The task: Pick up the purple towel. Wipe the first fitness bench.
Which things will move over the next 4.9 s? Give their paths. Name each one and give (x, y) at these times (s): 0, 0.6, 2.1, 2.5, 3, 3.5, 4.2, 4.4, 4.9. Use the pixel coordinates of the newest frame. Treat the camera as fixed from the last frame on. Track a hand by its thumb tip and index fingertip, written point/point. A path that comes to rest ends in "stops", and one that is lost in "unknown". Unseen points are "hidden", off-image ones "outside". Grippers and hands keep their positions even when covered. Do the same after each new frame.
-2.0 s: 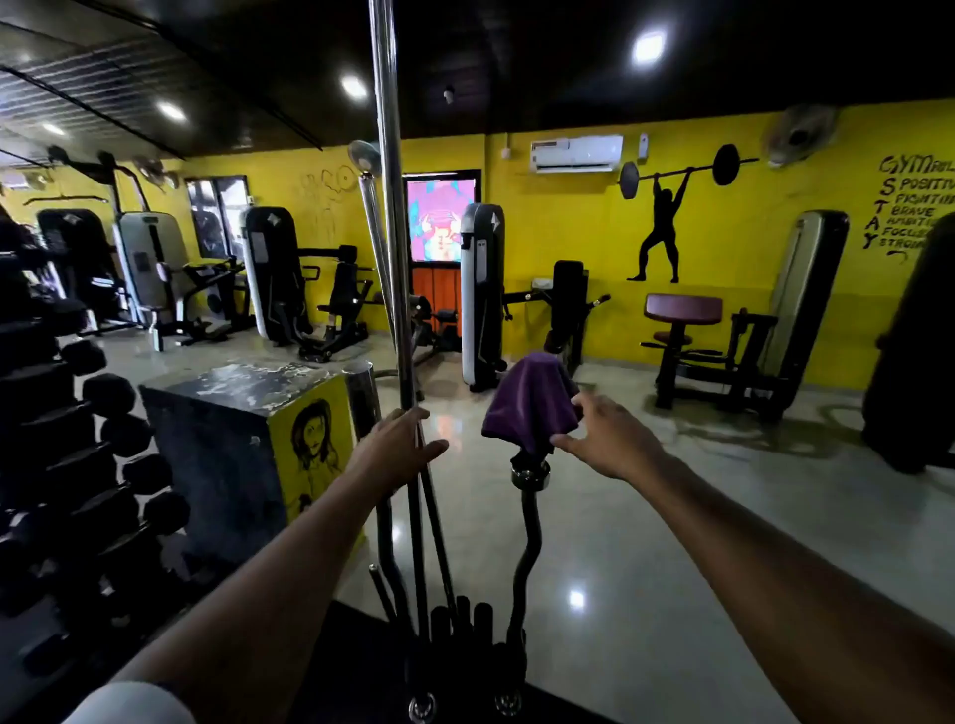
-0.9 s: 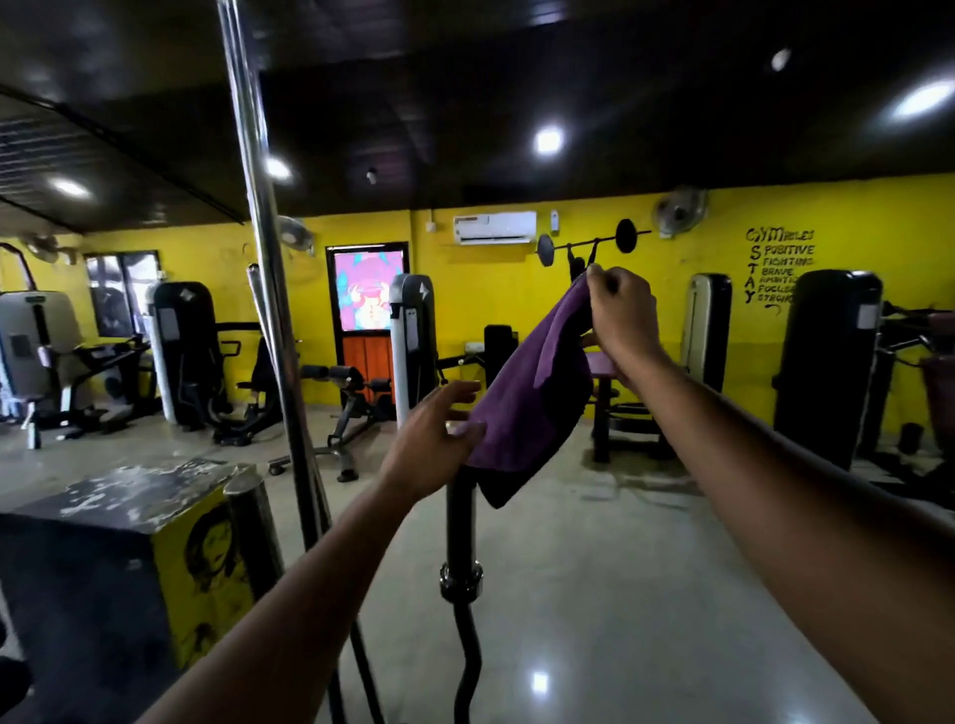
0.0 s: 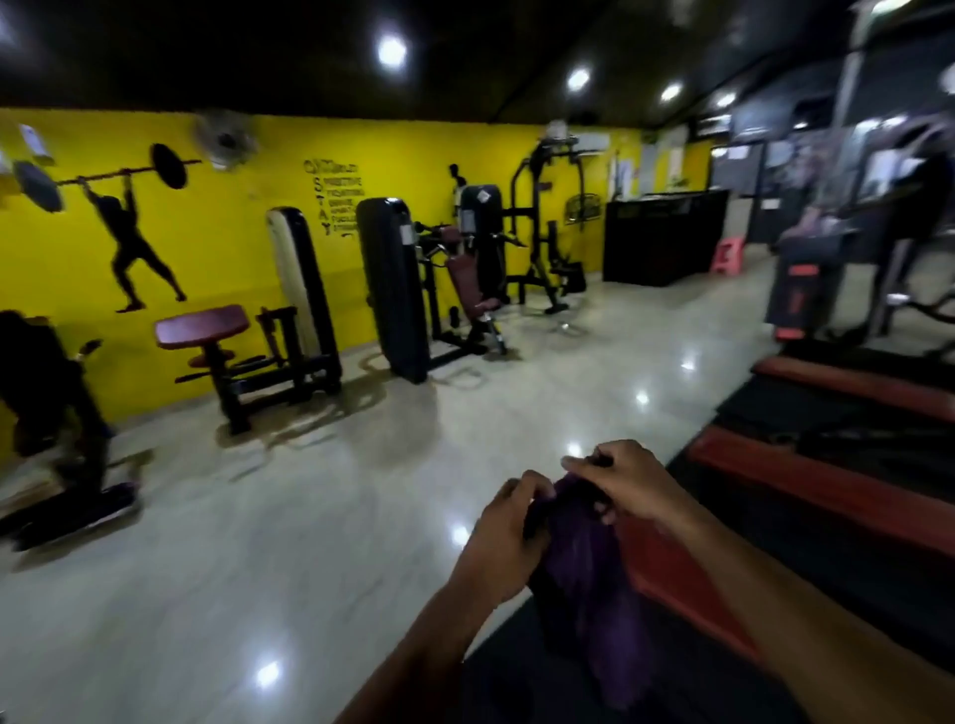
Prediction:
purple towel with black trim: (588, 582) (700, 552) (676, 721) (637, 676) (679, 630) (732, 635) (772, 532) (781, 503) (713, 529)
left hand: (536, 534)/(555, 503) (692, 501)/(698, 495) (676, 680)/(688, 677) (650, 648)/(638, 623) (693, 546)/(710, 559) (729, 613)/(743, 618) (778, 490)/(793, 480) (745, 481)/(777, 490) (730, 506)/(745, 514)
right hand: (563, 461)/(589, 485) (720, 494)/(736, 508) outside/(762, 718) (715, 696)/(712, 679) (728, 650)/(725, 638) (769, 638)/(776, 633) (846, 546)/(871, 519) (861, 565)/(844, 524) (783, 553)/(753, 546)

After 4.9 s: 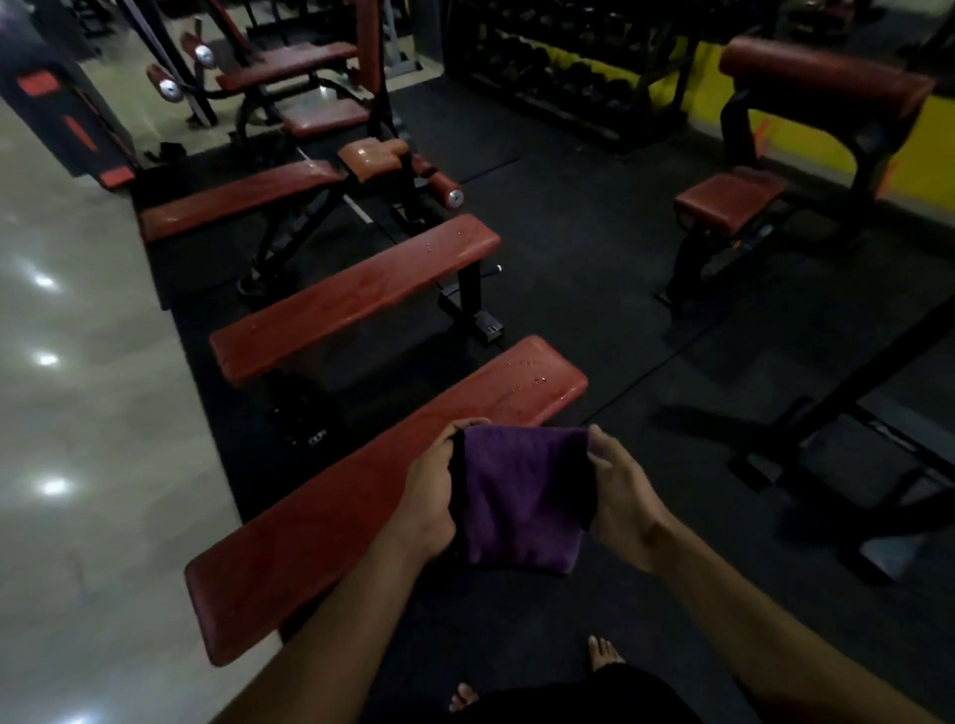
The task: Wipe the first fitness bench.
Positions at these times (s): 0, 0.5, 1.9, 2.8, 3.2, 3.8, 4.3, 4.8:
purple towel with black trim: (522, 493) (603, 468) (550, 403) (529, 412) (580, 378) (554, 356) (545, 363) (535, 377)
left hand: (473, 441)/(493, 431) (502, 450)/(505, 430) (484, 408)/(487, 389) stops
right hand: (579, 434)/(540, 453) (630, 427)/(628, 425) (533, 404)/(544, 379) (517, 422)/(520, 394) (571, 377)/(579, 358) (534, 353)/(540, 335) (530, 373)/(529, 355) (527, 389)/(517, 369)

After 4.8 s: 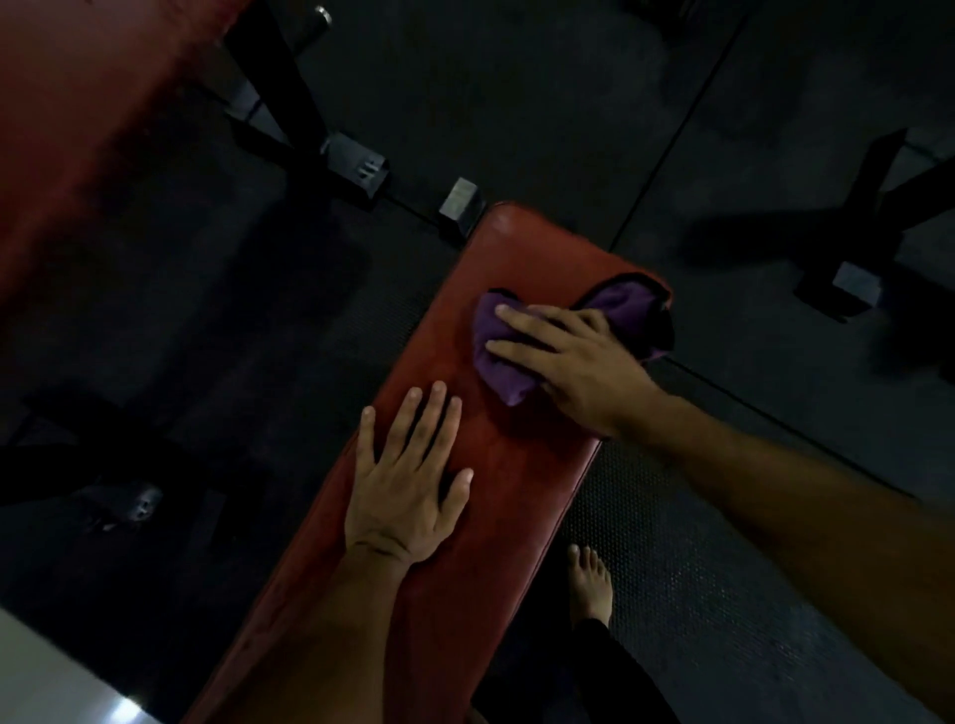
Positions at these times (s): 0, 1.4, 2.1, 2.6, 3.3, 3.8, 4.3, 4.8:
purple towel with black trim: (555, 334) (527, 512) (630, 490) (544, 482) (592, 429) (614, 377) (609, 260) (620, 272)
left hand: (465, 465)/(448, 402) (421, 532)/(398, 473) (481, 483)/(451, 411) (498, 428)/(490, 362) (499, 429)/(492, 362) (500, 431)/(492, 364) stops
right hand: (542, 371)/(500, 324) (510, 533)/(475, 483) (633, 450)/(643, 426) (598, 508)/(581, 492) (607, 393)/(631, 380) (644, 342)/(664, 332) (567, 231)/(572, 220) (603, 265)/(590, 229)

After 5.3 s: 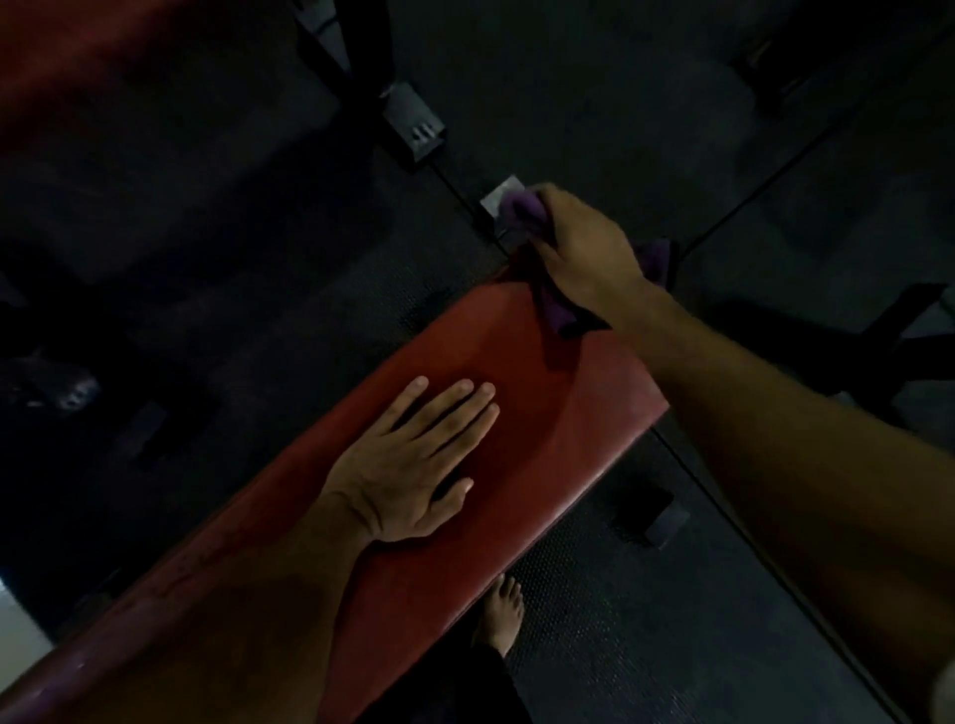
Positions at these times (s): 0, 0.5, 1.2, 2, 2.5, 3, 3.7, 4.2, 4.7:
purple towel with black trim: (567, 272) (558, 263) (523, 273) (481, 511) (461, 516) (389, 613) (311, 690) (297, 533) (330, 486)
left hand: (466, 473)/(486, 399) (418, 505)/(417, 429) (366, 532)/(364, 459) (246, 649)/(247, 564) (216, 677)/(228, 595) (212, 674)/(224, 592) (214, 673)/(225, 592) (218, 676)/(230, 594) (217, 674)/(221, 594)
right hand: (534, 237)/(534, 213) (483, 261)/(467, 243) (463, 281)/(455, 258) (432, 474)/(443, 406) (399, 548)/(429, 483) (368, 632)/(368, 569) (333, 674)/(344, 600) (242, 538)/(250, 464) (241, 486)/(272, 451)

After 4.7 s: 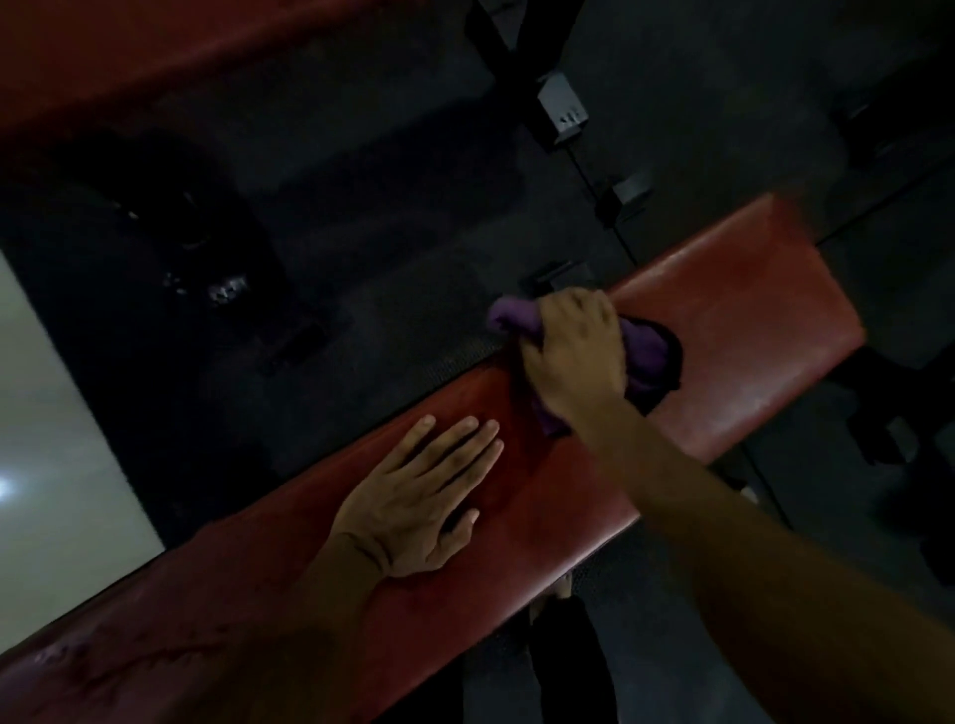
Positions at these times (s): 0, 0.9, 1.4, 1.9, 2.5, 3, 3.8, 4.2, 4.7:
purple towel with black trim: (597, 355) (541, 360) (590, 320) (610, 452) (680, 472) (612, 525) (578, 595) (574, 556) (437, 707)
left hand: (469, 503)/(487, 433) (469, 502)/(487, 432) (467, 503)/(487, 432) (467, 505)/(488, 436) (470, 501)/(485, 435) (469, 501)/(485, 432) (470, 497)/(489, 433) (466, 494)/(487, 432) (393, 558)/(382, 471)
right hand: (521, 343)/(532, 325) (488, 365)/(461, 342) (510, 329)/(506, 316) (598, 426)/(598, 373) (719, 448)/(755, 454) (671, 485)/(688, 482) (610, 561)/(632, 537) (595, 539)/(594, 506) (423, 705)/(491, 644)

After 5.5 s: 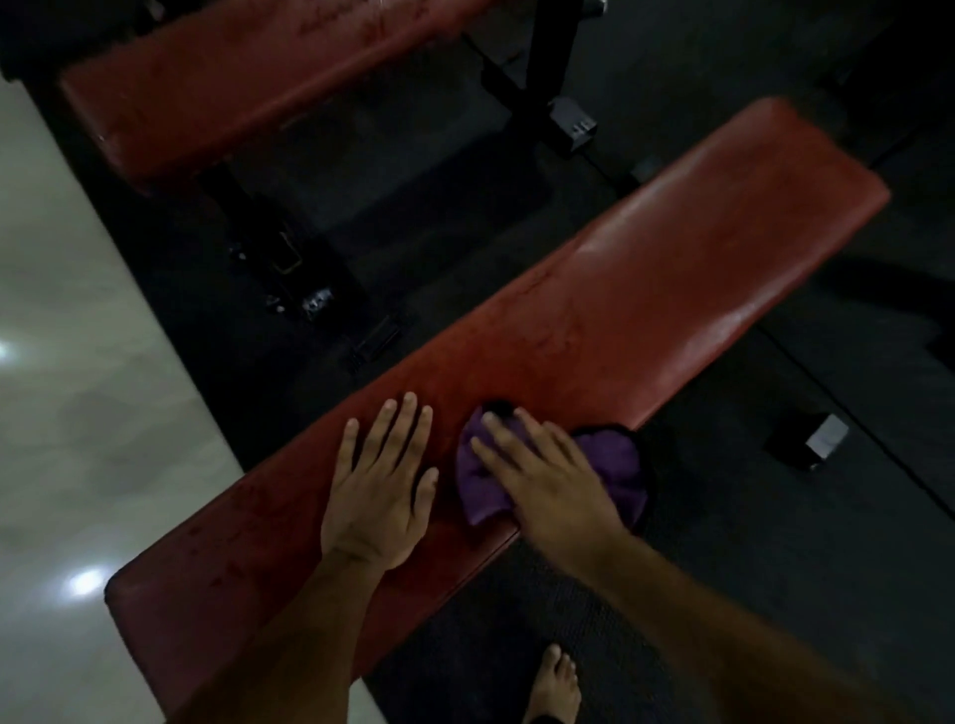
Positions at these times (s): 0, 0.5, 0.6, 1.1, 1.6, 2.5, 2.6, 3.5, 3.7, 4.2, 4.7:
purple towel with black trim: (540, 469) (522, 497) (533, 478) (569, 313) (571, 291) (573, 206) (608, 209) (614, 187) (613, 188) (445, 294) (763, 395)
right hand: (512, 495)/(482, 431) (501, 519)/(476, 447) (525, 491)/(498, 417) (509, 322)/(510, 271) (559, 278)/(542, 236) (549, 224)/(533, 218) (556, 239)/(563, 239) (561, 231)/(553, 224) (543, 227)/(540, 225) (398, 308)/(408, 298) (796, 381)/(806, 368)

